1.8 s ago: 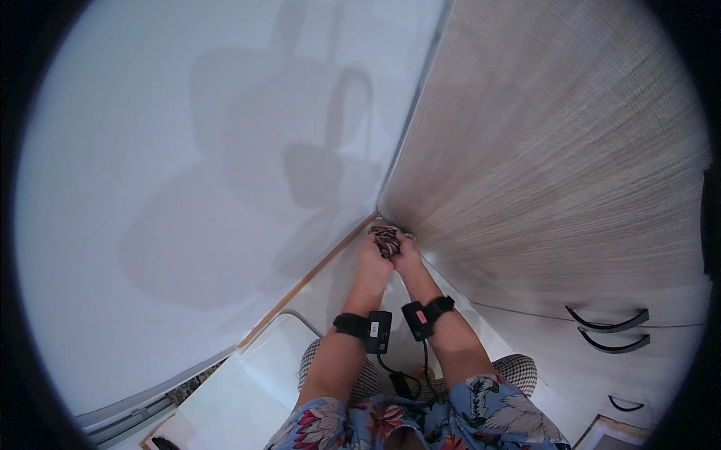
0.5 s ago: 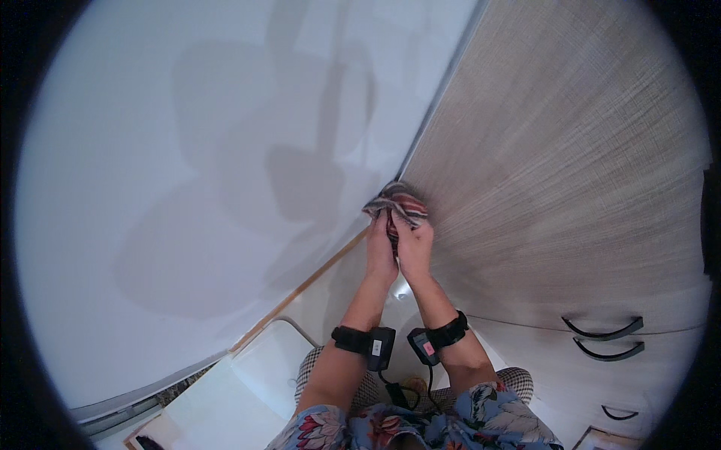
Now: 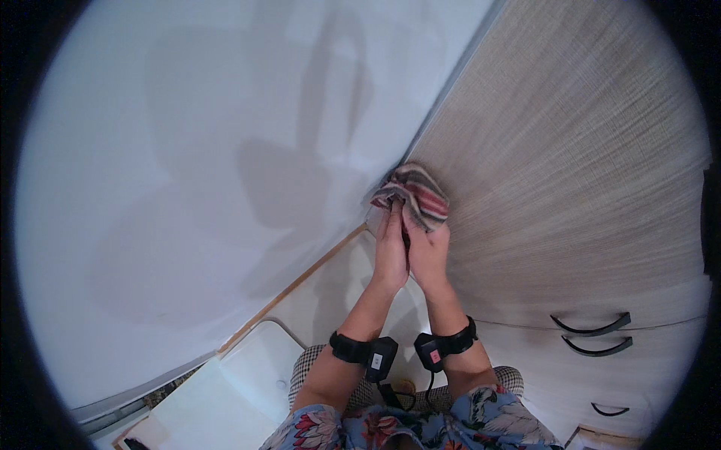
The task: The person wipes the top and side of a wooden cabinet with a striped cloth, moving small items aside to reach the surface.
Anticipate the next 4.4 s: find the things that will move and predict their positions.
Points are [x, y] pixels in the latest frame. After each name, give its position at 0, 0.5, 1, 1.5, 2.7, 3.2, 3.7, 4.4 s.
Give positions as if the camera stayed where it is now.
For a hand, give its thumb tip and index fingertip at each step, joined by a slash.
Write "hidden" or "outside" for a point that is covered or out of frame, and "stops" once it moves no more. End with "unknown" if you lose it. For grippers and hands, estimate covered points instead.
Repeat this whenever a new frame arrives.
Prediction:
striped cloth: [412, 196] [434, 184] [382, 251] [367, 238] [366, 234] [374, 234] [394, 248] [386, 248]
left hand: [390, 208]/[403, 198] [406, 211]/[418, 194] [382, 252]/[392, 246] [370, 245]/[382, 240] [365, 241]/[377, 234] [377, 246]/[388, 239] [408, 255]/[400, 255] [398, 251]/[391, 257]
right hand: [404, 213]/[402, 200] [423, 207]/[420, 189] [381, 246]/[381, 244] [364, 241]/[364, 234] [356, 240]/[359, 230] [372, 239]/[373, 232] [389, 253]/[388, 247] [378, 251]/[377, 246]

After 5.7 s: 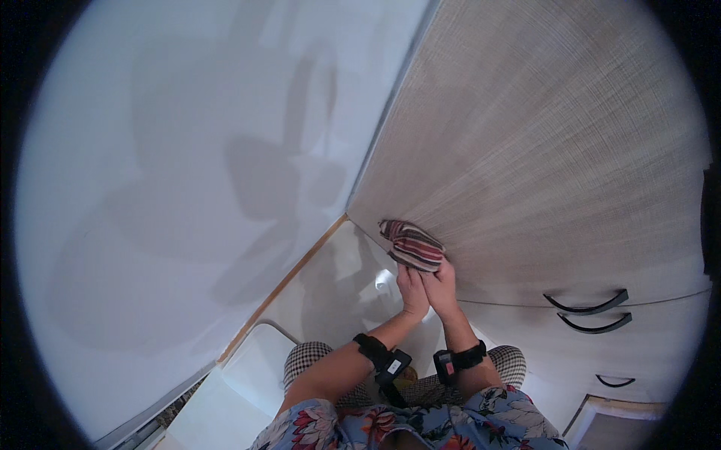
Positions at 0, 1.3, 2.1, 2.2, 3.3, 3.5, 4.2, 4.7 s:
striped cloth: [413, 245] [479, 253] [578, 263] [586, 263] [699, 256] hidden [622, 285] [531, 305]
left hand: [415, 261]/[410, 247] [480, 311]/[479, 267] [574, 294]/[584, 280] [581, 293]/[591, 277] unknown
right hand: [419, 262]/[416, 251] [478, 277]/[481, 261] [567, 378]/[593, 369] [570, 376]/[597, 368] [605, 367]/[616, 364] [609, 363]/[619, 361] [577, 387]/[591, 385] [567, 388]/[581, 387]

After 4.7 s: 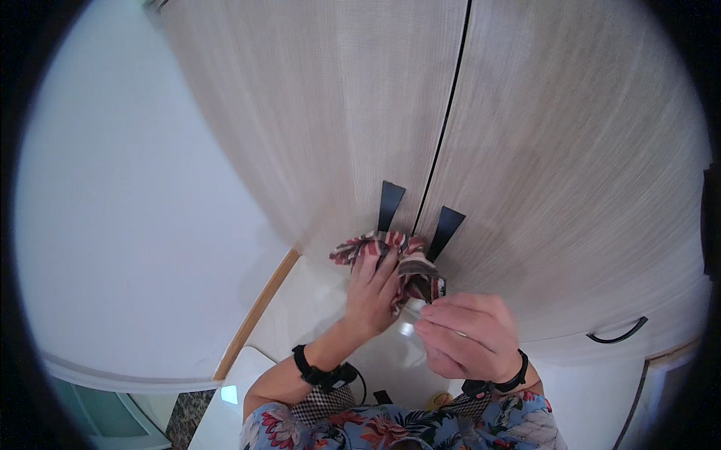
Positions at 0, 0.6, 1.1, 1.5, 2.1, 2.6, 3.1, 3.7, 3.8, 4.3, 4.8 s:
striped cloth: [397, 259] [392, 262] [357, 284] [381, 324] [412, 321] [399, 315] [345, 307] [342, 248] [347, 235] [338, 223] [335, 228]
left hand: [404, 292]/[402, 259] [403, 286]/[400, 257] [384, 311]/[385, 278] [377, 333]/[394, 300] [389, 318]/[402, 287] [357, 285]/[365, 272] [310, 267]/[330, 263] [361, 250]/[357, 245] [366, 242]/[358, 241] [363, 229]/[356, 209] [364, 225]/[356, 217]
right hand: [430, 336]/[421, 325] [415, 325]/[404, 317] [418, 312]/[414, 297] [409, 311]/[405, 279] [441, 308]/[431, 298] [452, 304]/[432, 284] [439, 290]/[437, 270] [435, 291]/[434, 272] [435, 289]/[434, 271] [430, 288]/[428, 270] [421, 299]/[420, 280]

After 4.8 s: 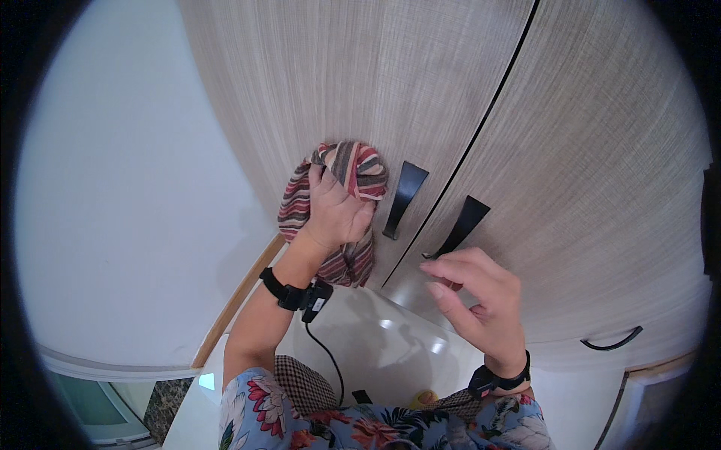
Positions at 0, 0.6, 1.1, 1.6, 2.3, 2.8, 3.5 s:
striped cloth: [336, 208] [376, 253] [401, 240] [394, 246] [418, 299] [442, 316] [458, 298]
left hand: [367, 208]/[360, 199] [427, 293]/[433, 264] [459, 285]/[465, 256] [461, 283]/[465, 254] [417, 318]/[420, 269] [422, 292]/[429, 267] [447, 337]/[451, 318]
right hand: [433, 290]/[434, 269] [435, 297]/[433, 271] [431, 307]/[430, 281] [432, 309]/[432, 283] [452, 307]/[456, 266] [467, 349]/[467, 334] [467, 274]/[468, 252]

